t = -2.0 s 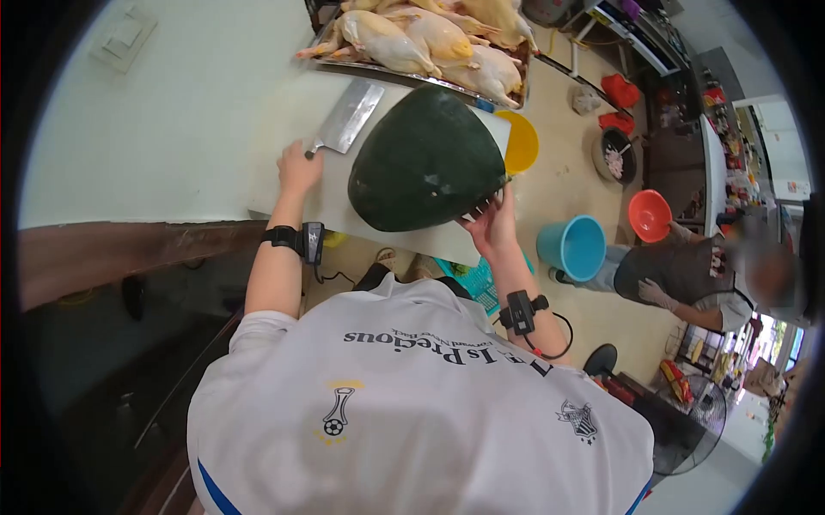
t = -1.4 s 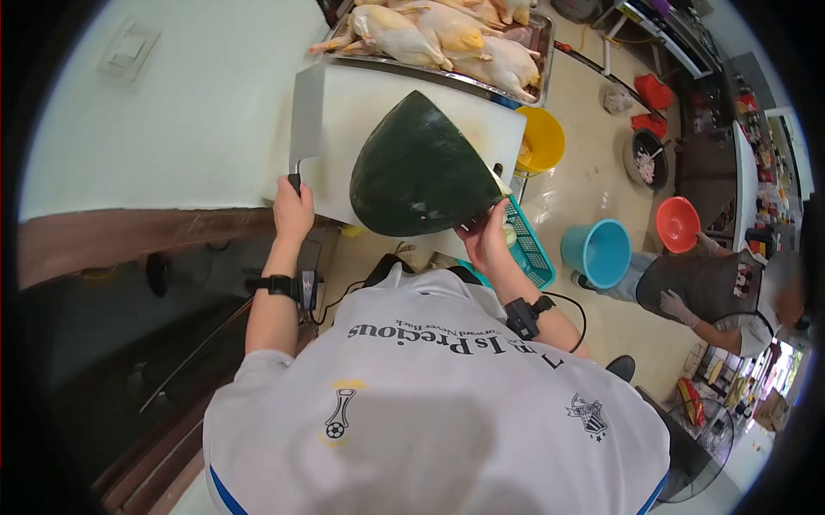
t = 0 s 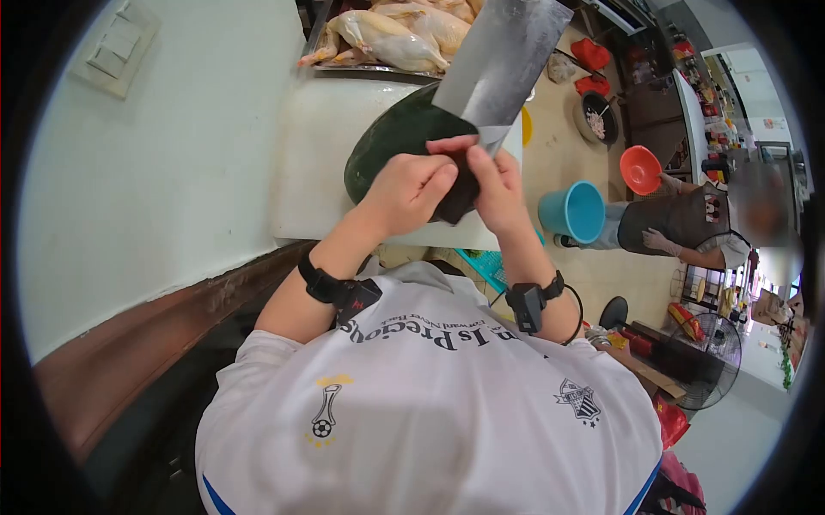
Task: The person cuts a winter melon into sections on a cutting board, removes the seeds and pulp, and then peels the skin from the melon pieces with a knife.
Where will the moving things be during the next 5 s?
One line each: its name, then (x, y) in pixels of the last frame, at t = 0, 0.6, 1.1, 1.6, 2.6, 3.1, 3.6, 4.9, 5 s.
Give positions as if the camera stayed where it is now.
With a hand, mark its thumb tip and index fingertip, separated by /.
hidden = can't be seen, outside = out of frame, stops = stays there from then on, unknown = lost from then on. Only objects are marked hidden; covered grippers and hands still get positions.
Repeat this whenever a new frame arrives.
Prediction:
dark green winter melon half: (406, 139) (432, 155) (442, 165) (444, 154) (428, 154) stops
steel cleaver with black handle: (494, 80) (523, 107) (557, 141) (558, 124) (476, 126) (468, 102) (635, 166) (516, 168) (516, 170)
left hand: (450, 174)/(453, 169) (416, 164)/(401, 106) (421, 191)/(392, 138) (419, 172)/(382, 122) (411, 185)/(382, 120) (414, 188)/(371, 126) (413, 185)/(364, 127) (397, 189)/(359, 129) (397, 189)/(360, 130)
right hand: (468, 148)/(441, 148) (516, 177)/(496, 188) (525, 207)/(504, 212) (539, 171)/(509, 183) (506, 196)/(485, 222) (509, 170)/(492, 203) (646, 233)/(559, 206) (503, 245)/(484, 263) (504, 244)/(483, 262)

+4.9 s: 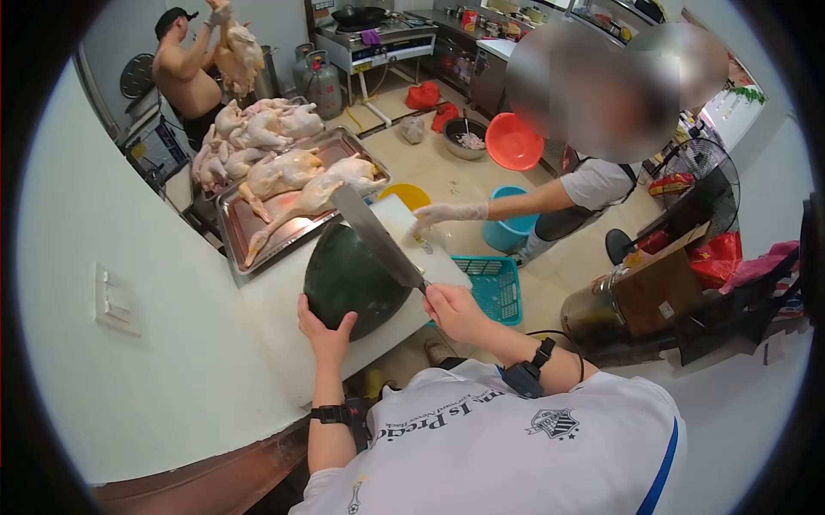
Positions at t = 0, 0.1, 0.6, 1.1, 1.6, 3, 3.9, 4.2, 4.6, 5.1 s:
steel cleaver with black handle: (384, 242) (385, 243) (389, 241) (382, 237) (400, 245) (413, 242) (411, 239) (411, 236) (408, 231) (406, 229)
right hand: (427, 290)/(431, 312) (427, 289)/(430, 312) (433, 288)/(436, 312) (416, 279)/(414, 308) (420, 284)/(411, 311) (432, 283)/(422, 308) (433, 283)/(425, 310) (430, 279)/(425, 306) (429, 273)/(425, 299) (426, 271)/(422, 298)

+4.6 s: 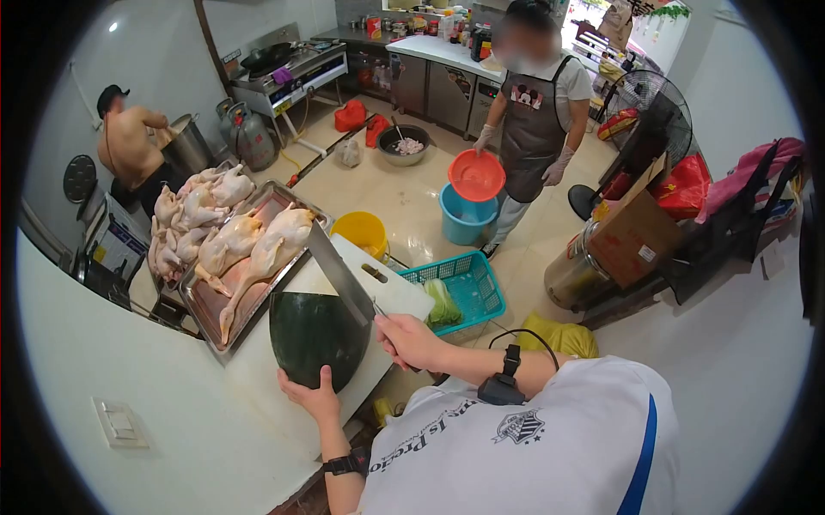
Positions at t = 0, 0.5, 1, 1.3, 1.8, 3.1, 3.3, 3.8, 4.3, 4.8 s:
dark green winter melon half: (317, 339) (316, 338) (316, 335) (317, 337) (319, 338) (322, 335) (321, 332) (322, 335) (308, 309) (308, 309)
steel cleaver with black handle: (346, 281) (343, 280) (347, 272) (347, 273) (350, 279) (354, 272) (354, 271) (352, 268) (352, 252) (383, 225)
left hand: (326, 367)/(279, 369) (329, 366)/(282, 374) (327, 366)/(283, 376) (327, 367)/(284, 376) (306, 356)/(269, 354) (306, 338)/(267, 340) (306, 338)/(267, 339) (310, 336)/(269, 339) (316, 340)/(281, 341) (329, 349)/(308, 343)
right hand: (377, 316)/(383, 341) (374, 316)/(380, 341) (376, 311)/(381, 335) (375, 308)/(381, 332) (380, 319)/(388, 342) (381, 306)/(392, 327) (383, 305)/(394, 326) (389, 309)/(401, 323) (393, 301)/(403, 311) (414, 276)/(421, 289)

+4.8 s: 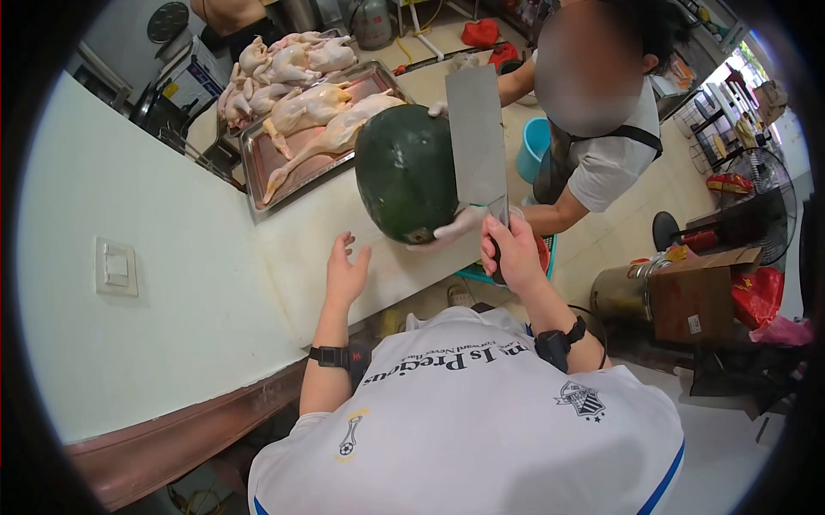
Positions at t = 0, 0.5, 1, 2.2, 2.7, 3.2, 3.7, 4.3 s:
dark green winter melon half: (407, 174) (407, 174) (407, 174) (341, 223) stops
steel cleaver with black handle: (480, 149) (471, 161) (449, 156) (425, 174) (415, 179) (416, 185) (368, 197) (325, 215)
left hand: (365, 248)/(347, 233) (326, 242)/(313, 231) (360, 238)/(326, 217) (319, 240)/(301, 210) (320, 239)/(288, 214) (318, 241)/(288, 221) (319, 246)/(286, 231) (322, 249)/(289, 234)
right hand: (488, 218)/(488, 234) (481, 227)/(481, 243) (466, 223)/(469, 239) (445, 234)/(451, 249) (438, 241)/(445, 253) (435, 246)/(442, 260) (403, 256)/(415, 268) (364, 263)/(380, 265)

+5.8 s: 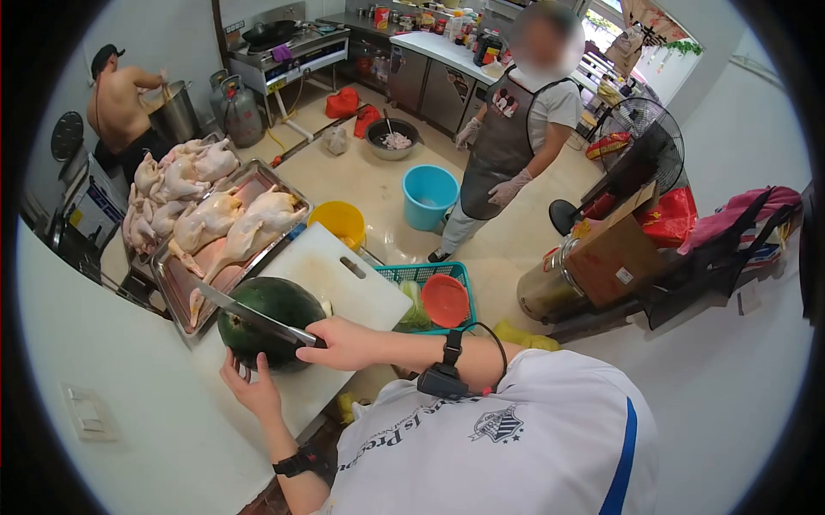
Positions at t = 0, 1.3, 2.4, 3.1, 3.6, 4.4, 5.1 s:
steel cleaver with black handle: (258, 317) (256, 317) (254, 313) (252, 313) (250, 314) (247, 315) (152, 274)
left hand: (261, 355)/(232, 347) (258, 357)/(232, 351) (259, 358)/(233, 356) (262, 361)/(237, 356) (260, 361)/(235, 357) (260, 360)/(235, 357) (269, 412)/(256, 405)
right hand: (300, 356)/(315, 352) (301, 358)/(316, 354) (305, 354)/(318, 353) (300, 343)/(320, 354) (300, 343)/(320, 354) (296, 340)/(316, 350) (191, 287)/(216, 320)

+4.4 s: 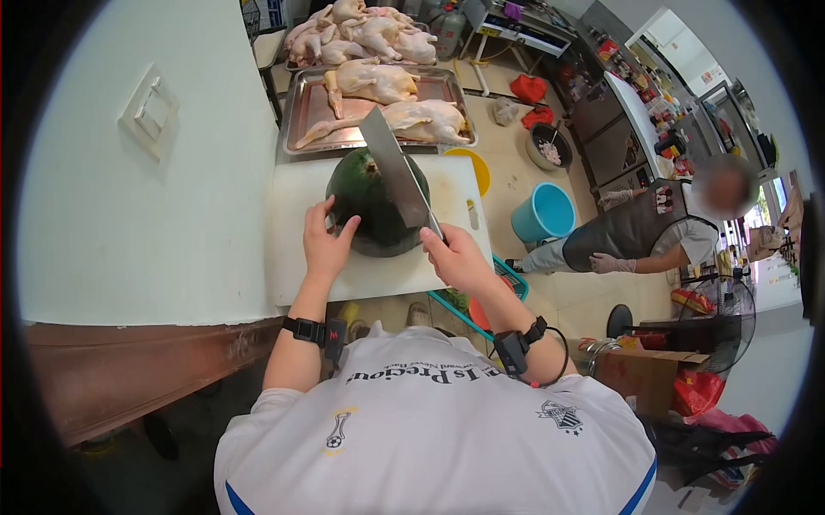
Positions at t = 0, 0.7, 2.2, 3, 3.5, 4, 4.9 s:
steel cleaver with black handle: (398, 175) (444, 60) (371, 168) (375, 177) (406, 216) (401, 227) (394, 254)
left hand: (357, 219)/(335, 199) (316, 268)/(308, 252) (371, 207)/(336, 170) (373, 218)/(335, 177) (370, 214)/(335, 172) (369, 187)/(349, 161) (376, 191)/(352, 161)
right hand: (424, 230)/(429, 251) (480, 106)/(440, 150) (398, 210)/(407, 245) (401, 196)/(406, 225) (441, 253)/(442, 287) (415, 247)/(426, 281) (399, 262)/(405, 283)

